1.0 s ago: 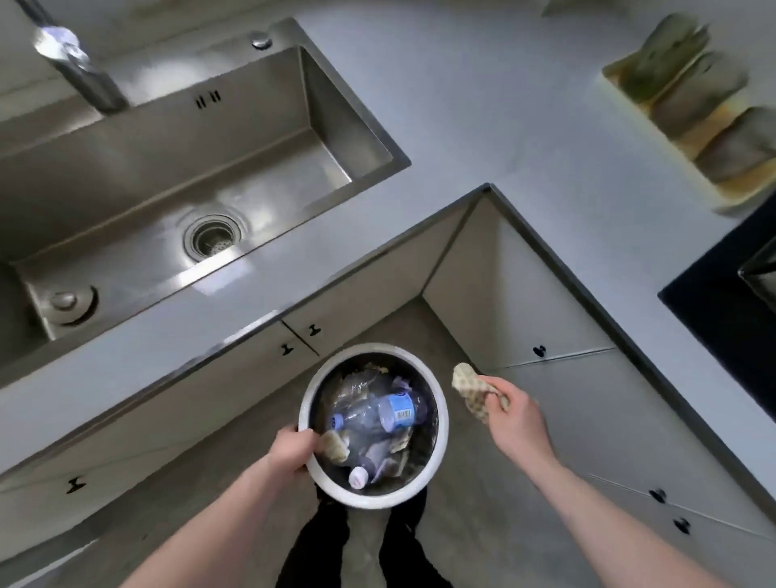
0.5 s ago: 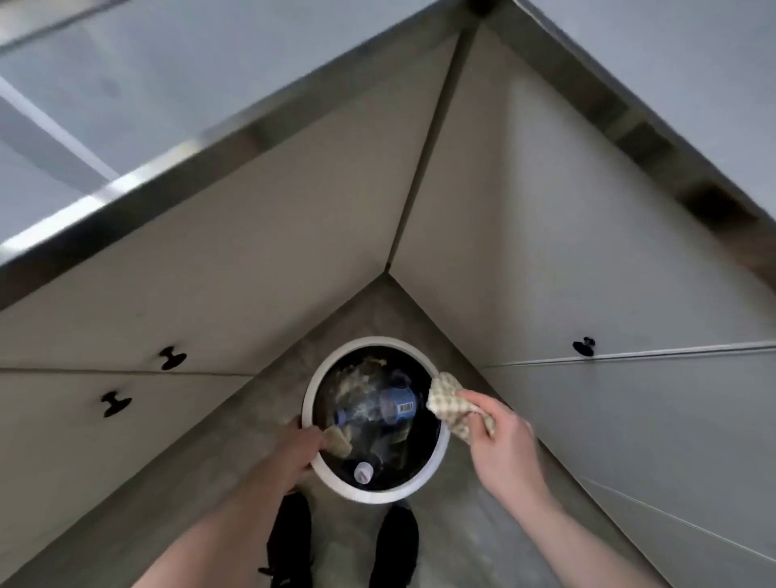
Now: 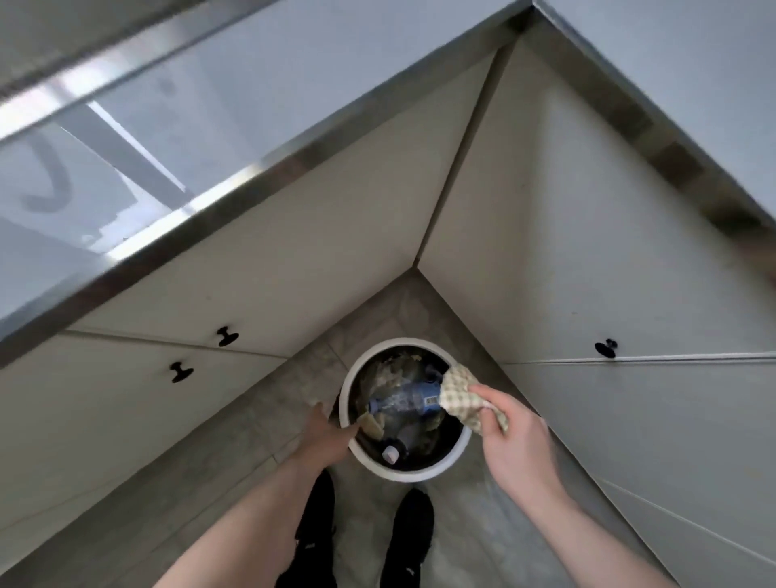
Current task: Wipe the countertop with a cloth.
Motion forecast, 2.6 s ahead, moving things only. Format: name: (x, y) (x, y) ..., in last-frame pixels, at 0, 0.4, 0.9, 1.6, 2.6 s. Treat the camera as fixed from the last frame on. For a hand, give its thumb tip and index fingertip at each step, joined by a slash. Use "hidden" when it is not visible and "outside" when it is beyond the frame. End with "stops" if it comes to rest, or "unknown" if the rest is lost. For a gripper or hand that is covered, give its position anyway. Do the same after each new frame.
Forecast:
beige checkered cloth: (464, 398) (430, 482) hidden hidden hidden
left hand: (369, 425)/(338, 417) outside/(218, 575) unknown
right hand: (488, 410)/(466, 387) (520, 521)/(440, 469) unknown

